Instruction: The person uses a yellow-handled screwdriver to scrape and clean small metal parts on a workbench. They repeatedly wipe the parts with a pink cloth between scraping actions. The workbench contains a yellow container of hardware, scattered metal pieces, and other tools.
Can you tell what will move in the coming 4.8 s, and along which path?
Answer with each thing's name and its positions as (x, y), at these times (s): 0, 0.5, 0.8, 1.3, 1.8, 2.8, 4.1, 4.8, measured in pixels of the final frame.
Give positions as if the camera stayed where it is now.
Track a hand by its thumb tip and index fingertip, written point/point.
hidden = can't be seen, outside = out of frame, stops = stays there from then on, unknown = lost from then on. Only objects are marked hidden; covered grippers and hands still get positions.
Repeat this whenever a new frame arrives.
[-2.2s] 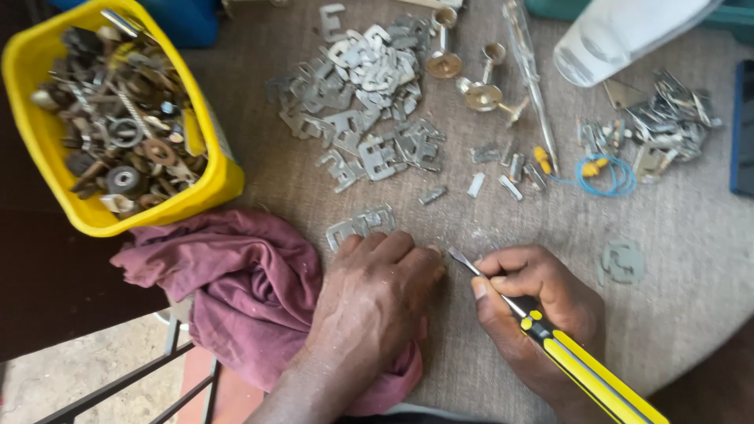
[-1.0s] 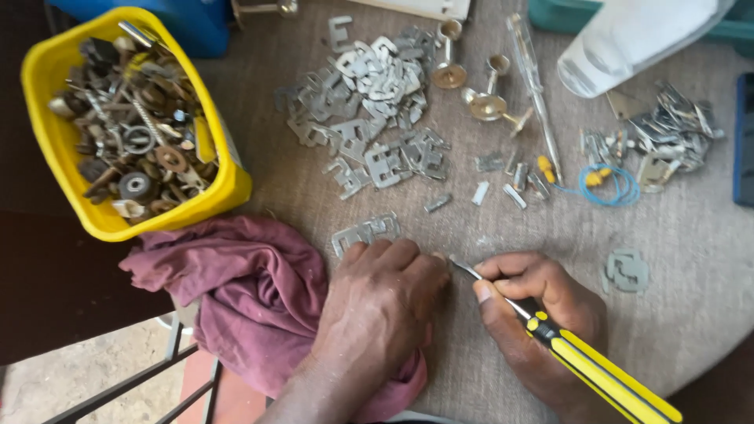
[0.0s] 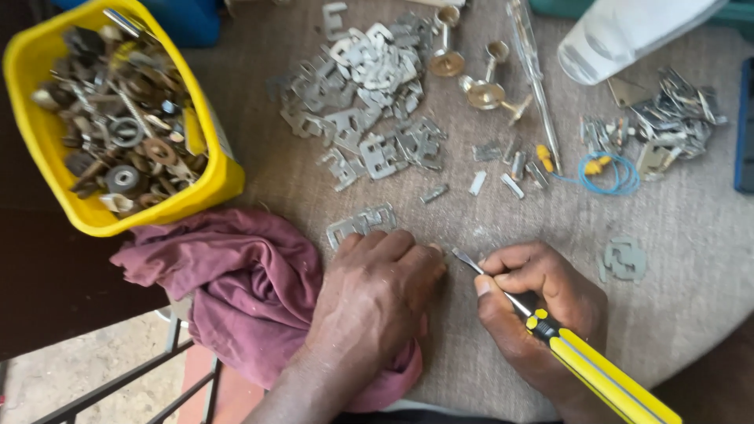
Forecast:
yellow-handled screwdriver: (560, 342) (565, 341) (560, 339) (556, 336) (551, 339) (558, 339) (635, 359) (633, 349)
left hand: (434, 270)/(427, 274) (434, 271)/(424, 277) (437, 266)/(424, 279) (433, 277)/(422, 280) (437, 275)/(429, 280) (444, 272)/(433, 278) (453, 267)/(431, 272) (427, 260)/(434, 254)
right hand: (480, 279)/(497, 290) (482, 281)/(504, 293) (480, 281)/(502, 293) (477, 277)/(494, 289) (475, 280)/(492, 288) (480, 280)/(495, 290) (555, 268)/(577, 280) (541, 272)/(571, 284)

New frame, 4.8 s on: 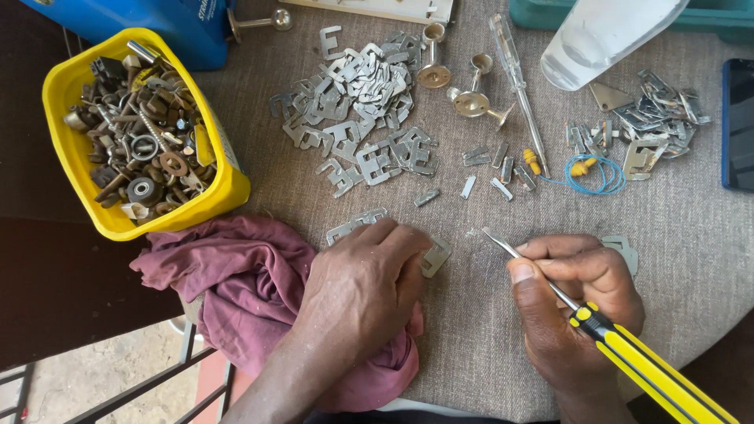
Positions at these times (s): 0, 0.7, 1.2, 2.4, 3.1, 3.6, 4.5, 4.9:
yellow-handled screwdriver: (606, 334) (608, 335) (552, 349) (540, 322) (538, 328) stops
small notched metal plate: (432, 257) (422, 269) (426, 251) stops
left hand: (412, 257)/(420, 252) (411, 246)/(380, 267) (423, 254)/(410, 254) (424, 252)/(409, 265) (423, 252)/(406, 266) (421, 250)/(402, 264) (421, 252)/(408, 265) (423, 255)/(408, 266)
right hand: (519, 265)/(547, 275) (522, 266)/(546, 277) (470, 290)/(488, 299) (462, 275)/(479, 283) (461, 277)/(477, 283) (453, 273)/(472, 278) (456, 272)/(470, 281) (454, 276)/(465, 284)

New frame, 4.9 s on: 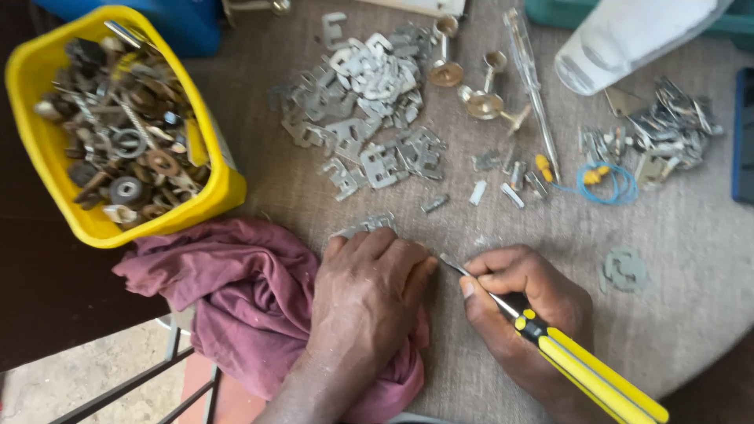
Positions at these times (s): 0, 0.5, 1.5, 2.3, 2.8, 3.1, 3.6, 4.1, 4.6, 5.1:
yellow-handled screwdriver: (549, 339) (652, 367) (642, 356) (546, 352) (537, 341) (536, 341) (548, 337) (564, 341) (552, 339) (554, 343)
small notched metal plate: (438, 257) (427, 253) (468, 264) (444, 256) stops
left hand: (433, 259)/(416, 271) (426, 263)/(421, 242) (451, 277)/(455, 257) (428, 286)/(427, 279) (428, 278)/(418, 291) (428, 271)/(414, 289) (433, 274)/(421, 288) (440, 273)/(428, 282) (433, 275)/(419, 293) (435, 274)/(419, 283)
right hand: (465, 282)/(477, 291) (580, 275)/(603, 292) (548, 280)/(576, 289) (474, 288)/(488, 300) (467, 277)/(479, 286) (463, 278)/(480, 288) (472, 272)/(486, 284) (480, 281)/(500, 293) (476, 274)/(491, 286) (474, 279)/(494, 289)

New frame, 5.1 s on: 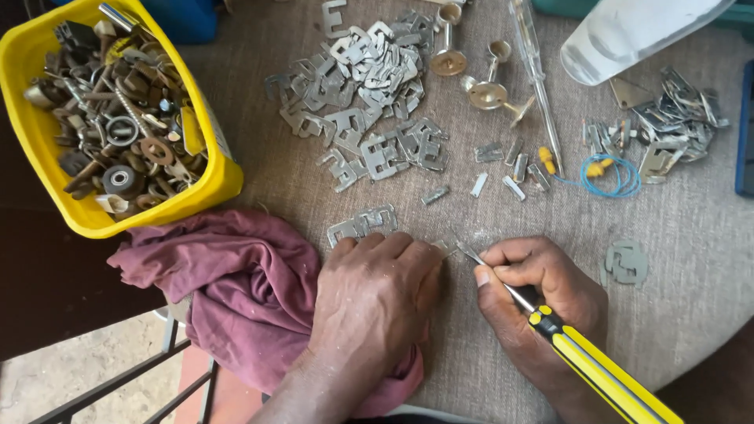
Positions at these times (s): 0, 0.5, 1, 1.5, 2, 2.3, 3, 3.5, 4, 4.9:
yellow-handled screwdriver: (561, 337) (562, 334) (562, 333) (563, 334) (630, 334) (619, 335) (573, 345) (558, 348) (550, 342) (647, 352)
small notched metal plate: (450, 244) (452, 245) (454, 243) (452, 244) (443, 248) (447, 248) (447, 246) (451, 261) stops
left hand: (441, 266)/(424, 275) (444, 269)/(427, 278) (444, 268)/(426, 282) (439, 269)/(423, 279) (417, 264)/(444, 236) (452, 271)/(430, 278) (464, 264)/(433, 243) (454, 263)/(430, 276) (455, 265)/(440, 263) (440, 257)/(434, 258)
right hand: (480, 272)/(500, 281) (483, 269)/(500, 280) (484, 265)/(501, 275) (481, 269)/(498, 278) (520, 268)/(543, 275) (512, 271)/(535, 275) (485, 280)/(497, 288) (480, 283)/(494, 290) (477, 272)/(491, 276) (549, 267)/(562, 270)

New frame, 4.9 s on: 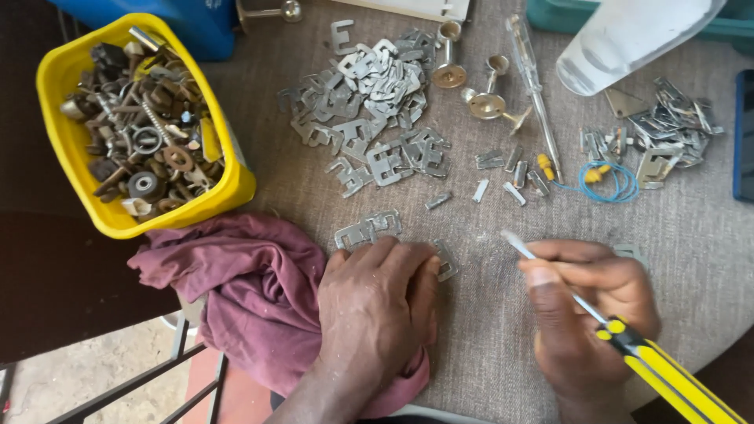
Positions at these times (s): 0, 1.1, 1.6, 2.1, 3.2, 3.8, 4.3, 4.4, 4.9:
yellow-handled screwdriver: (631, 349) (545, 349) (542, 337) (546, 330) (542, 341) (545, 336) (538, 328) (552, 338) (533, 337)
left hand: (433, 259)/(429, 261) (433, 259)/(419, 266) (432, 262)/(418, 275) (434, 261)/(421, 272) (433, 259)/(416, 272) (434, 260)/(418, 271) (434, 262)/(421, 269) stops
right hand: (538, 268)/(551, 271) (469, 284)/(486, 294) (468, 275)/(479, 282) (471, 268)/(486, 277) (470, 276)/(484, 285) (468, 275)/(483, 281) (463, 267)/(478, 273) (470, 274)/(484, 283) (458, 277)/(473, 282)

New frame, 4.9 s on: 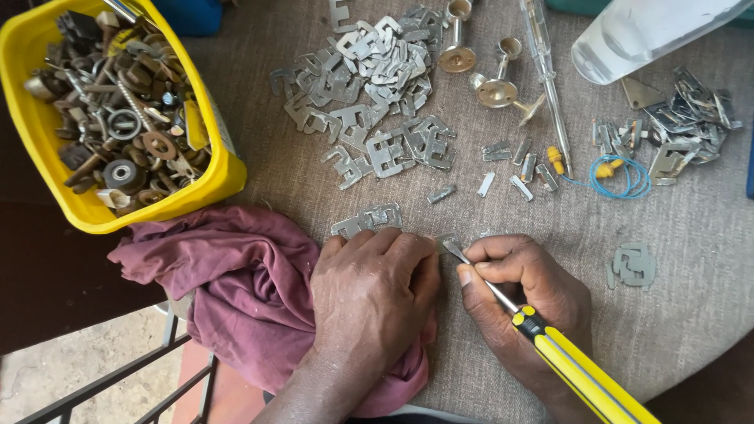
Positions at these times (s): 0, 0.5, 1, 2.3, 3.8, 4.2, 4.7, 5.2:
yellow-handled screwdriver: (542, 337) (536, 338) (606, 329) (544, 370) (549, 346) stops
left hand: (433, 256)/(428, 260) (434, 254)/(425, 258) (428, 271)/(442, 252) (440, 274)/(427, 254) (441, 275)/(427, 254) (437, 272)/(424, 253) (444, 275)/(429, 256) (441, 276)/(429, 258)
right hand: (464, 273)/(480, 278) (462, 270)/(477, 272) (491, 280)/(508, 279) (469, 305)/(481, 306) (461, 288)/(471, 291) (459, 288)/(473, 291) (465, 284)/(474, 291) (465, 278)/(477, 283)

